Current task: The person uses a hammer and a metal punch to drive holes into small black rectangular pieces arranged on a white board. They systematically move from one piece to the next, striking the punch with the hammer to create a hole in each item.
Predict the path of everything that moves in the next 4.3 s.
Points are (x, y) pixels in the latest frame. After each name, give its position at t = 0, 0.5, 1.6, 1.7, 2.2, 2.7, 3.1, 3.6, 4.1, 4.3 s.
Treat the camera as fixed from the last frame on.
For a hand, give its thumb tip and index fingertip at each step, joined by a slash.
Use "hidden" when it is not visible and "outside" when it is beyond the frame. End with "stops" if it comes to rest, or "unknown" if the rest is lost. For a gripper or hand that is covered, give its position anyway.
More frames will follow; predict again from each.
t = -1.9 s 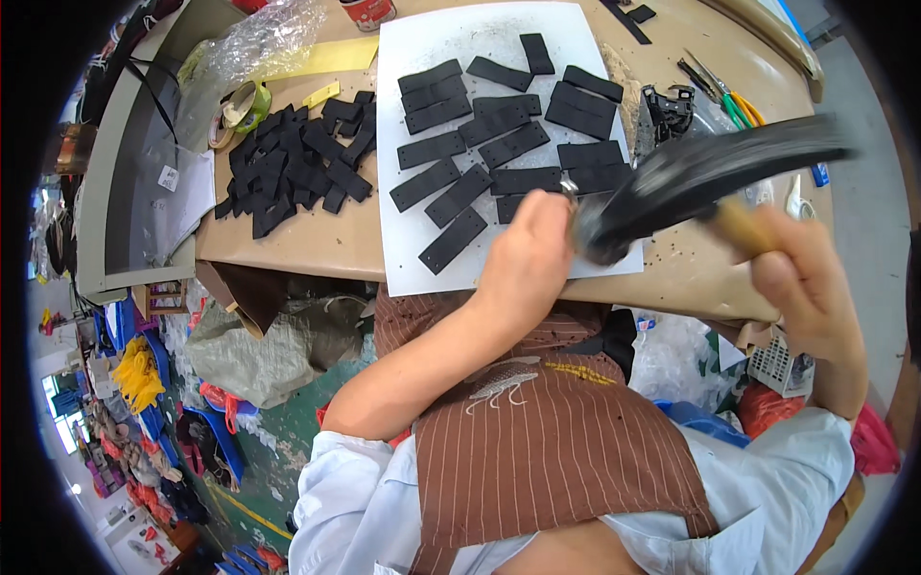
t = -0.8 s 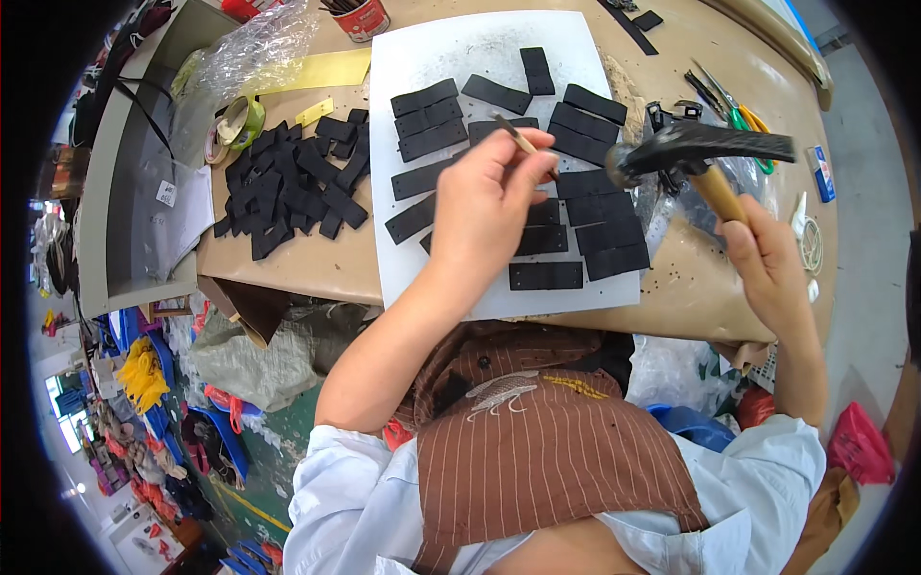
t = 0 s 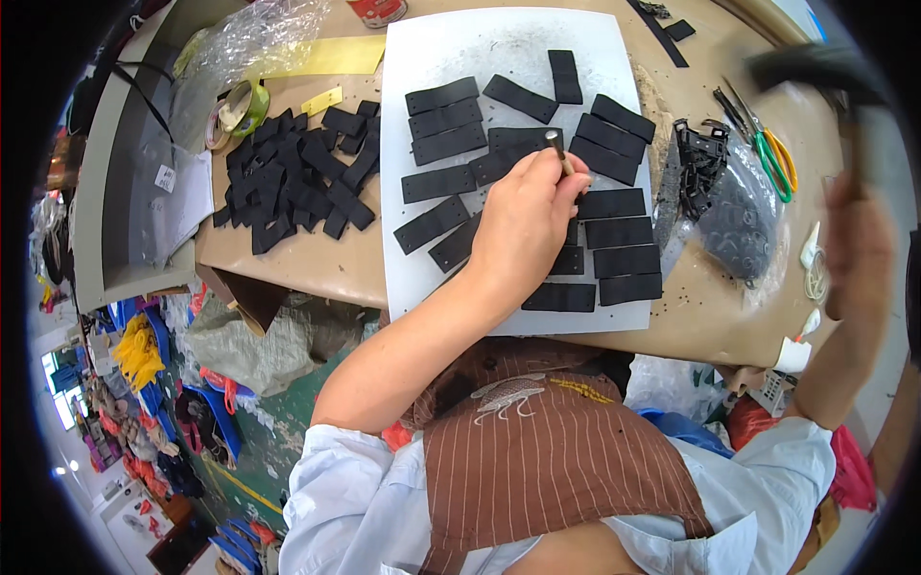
hammer with black head and wooden handle: (858, 122) (825, 133) (821, 204) (821, 201) (804, 175) (816, 203) (824, 225) (795, 229) (720, 225) (868, 185)
thin metal hole punch: (560, 151) (566, 152) (623, 147) (622, 147) (627, 151) (660, 182) (584, 172) (571, 193) (570, 187) (570, 184)
left hand: (575, 180)/(576, 178) (580, 178)/(570, 177) (635, 173)/(627, 172) (635, 174)/(627, 172) (638, 180)/(623, 178) (649, 200)/(636, 190) (607, 194)/(607, 194) (584, 212)/(586, 203) (593, 228)/(577, 219) (587, 209)/(579, 204)
right hand: (846, 197)/(825, 219) (835, 214)/(795, 218) (828, 263)/(795, 259) (832, 258)/(799, 251) (828, 236)/(803, 228) unknown

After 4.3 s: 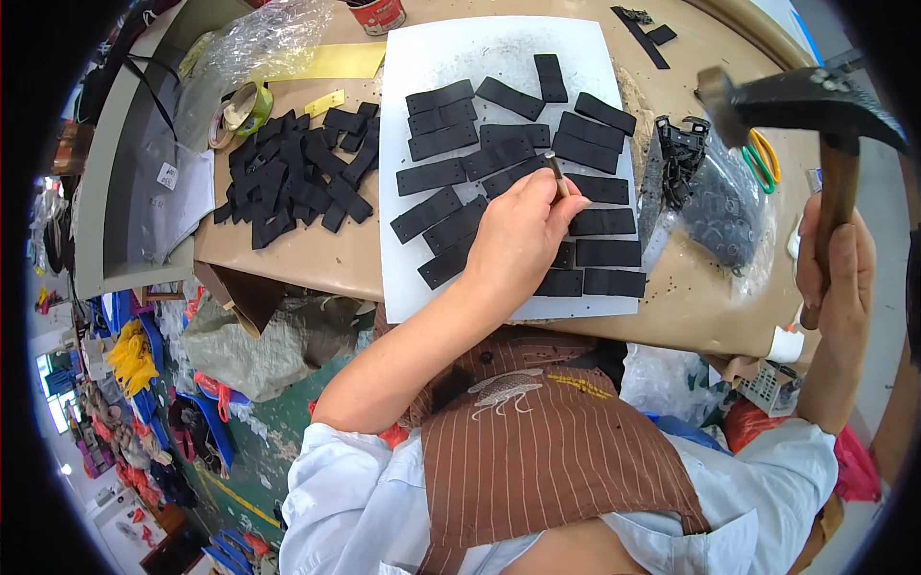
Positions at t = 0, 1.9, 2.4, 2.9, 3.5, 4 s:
hammer with black head and wooden handle: (839, 151) (902, 210) (823, 214) (789, 252) (713, 259) hidden
thin metal hole punch: (558, 175) (614, 170) (616, 172) (575, 210) (587, 220) (597, 229)
left hand: (575, 198)/(567, 194) (629, 198)/(615, 198) (629, 195)/(618, 190) (582, 230)/(583, 227) (592, 246)/(577, 237) (596, 244)/(589, 238)
right hand: (851, 228)/(805, 221) (906, 285)/(865, 260) (830, 279)/(799, 263) (802, 301)/(770, 295) (768, 308)/(749, 285) unknown

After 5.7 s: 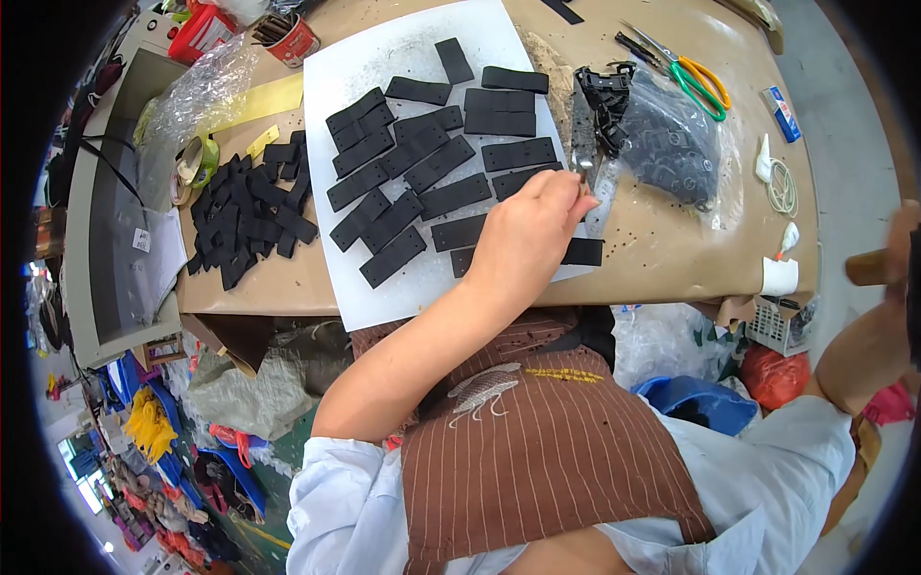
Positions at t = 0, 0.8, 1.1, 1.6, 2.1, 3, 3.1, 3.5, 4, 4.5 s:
hammer with black head and wooden handle: (869, 267) (649, 258) (648, 260) (872, 145) (743, 177) (776, 205) (776, 205) (743, 200) (739, 213) (733, 212)
thin metal hole punch: (583, 180) (465, 180) (512, 204) (525, 199) (513, 201) (488, 190) (487, 189) (474, 184) (527, 202) (547, 220)
small black rectangular piece: (580, 252) (580, 252) (580, 252) (580, 252) (580, 252) (533, 243) (532, 243) (516, 240) (540, 268) (540, 268)
left hand: (586, 199)/(568, 200) (489, 196)/(492, 192) (524, 221)/(521, 218) (530, 221)/(525, 218) (527, 222)/(517, 225) (580, 231)/(563, 227) (570, 235)/(553, 230) (515, 212)/(504, 214) (550, 239)/(544, 233) (556, 243)/(542, 243)

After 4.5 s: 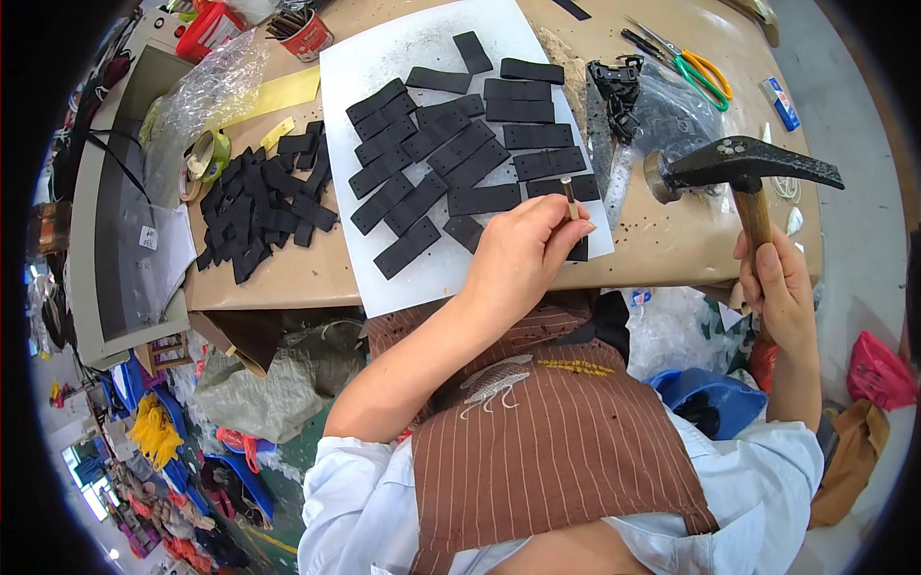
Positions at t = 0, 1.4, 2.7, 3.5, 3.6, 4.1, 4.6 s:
hammer with black head and wooden handle: (747, 193) (865, 299) (598, 116) (602, 90) outside (635, 21) outside
thin metal hole punch: (571, 201) (576, 211) (479, 79) (490, 81) (493, 83) (477, 79) (486, 85)
left hand: (580, 223)/(567, 224) (586, 237)/(570, 232) (492, 94)/(495, 94) (496, 94)/(487, 99) (500, 97)/(488, 100) (491, 97)/(488, 100) (494, 100)/(479, 104)

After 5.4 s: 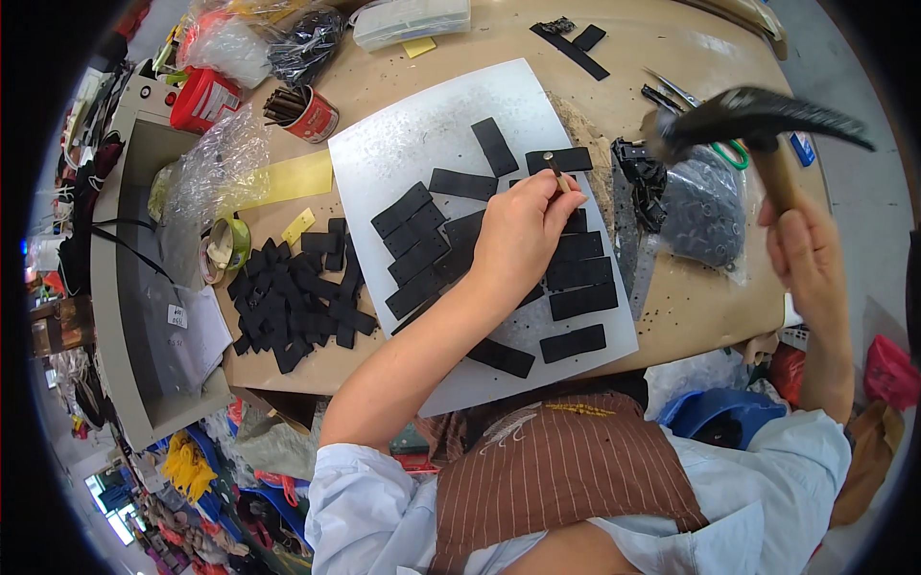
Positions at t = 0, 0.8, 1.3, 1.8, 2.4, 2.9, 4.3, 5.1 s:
hammer with black head and wooden handle: (766, 151) (760, 153) (738, 143) (693, 167) (835, 189) (685, 91) (861, 110) (871, 233)
thin metal hole punch: (557, 174) (561, 175) (564, 175) (489, 156) (499, 158) (492, 154) (552, 149) (567, 162)
left hand: (573, 197)/(566, 195) (577, 201)/(568, 201) (580, 204)/(560, 198) (509, 171)/(510, 171) (516, 175)/(512, 175) (510, 172)/(506, 175) (569, 170)/(563, 178) (581, 182)/(565, 184)
right hand: (799, 204)/(776, 217) (806, 204)/(774, 211) (779, 207)/(758, 208) (723, 208)/(717, 230) unknown

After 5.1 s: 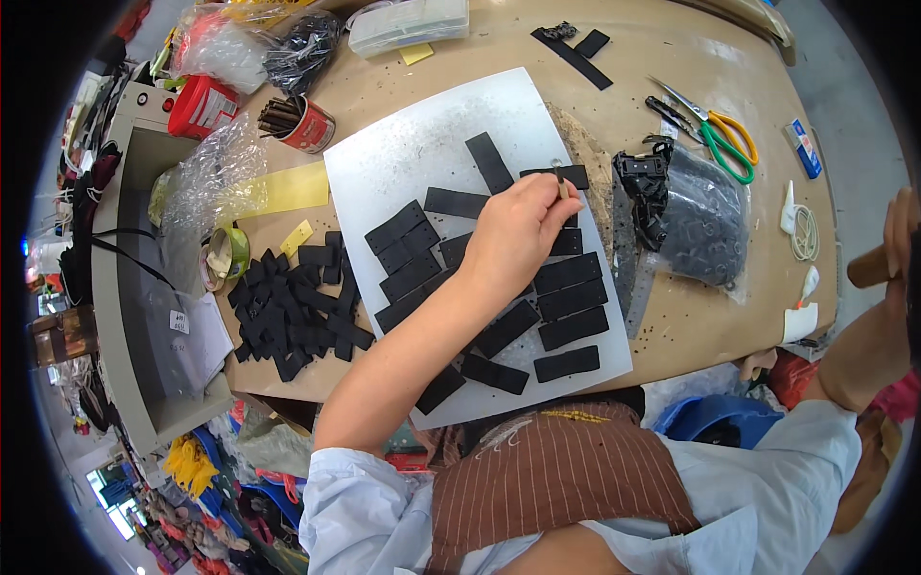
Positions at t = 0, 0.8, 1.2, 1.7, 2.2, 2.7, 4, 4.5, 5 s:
hammer with black head and wooden handle: (871, 266) (665, 161) (679, 134) (659, 75) (826, 191) (754, 141) (743, 109) (647, 121) (739, 143)
thin metal hole punch: (561, 181) (495, 145) (499, 150) (496, 146) (528, 162) (573, 128) (544, 140) (560, 173) (442, 245)
left hand: (575, 202)/(559, 204) (516, 162)/(521, 160) (515, 165)/(519, 165) (517, 165)/(508, 173) (537, 178)/(522, 180) (579, 147)/(563, 149) (566, 164)/(548, 172) (565, 185)/(547, 183) (463, 265)/(472, 264)

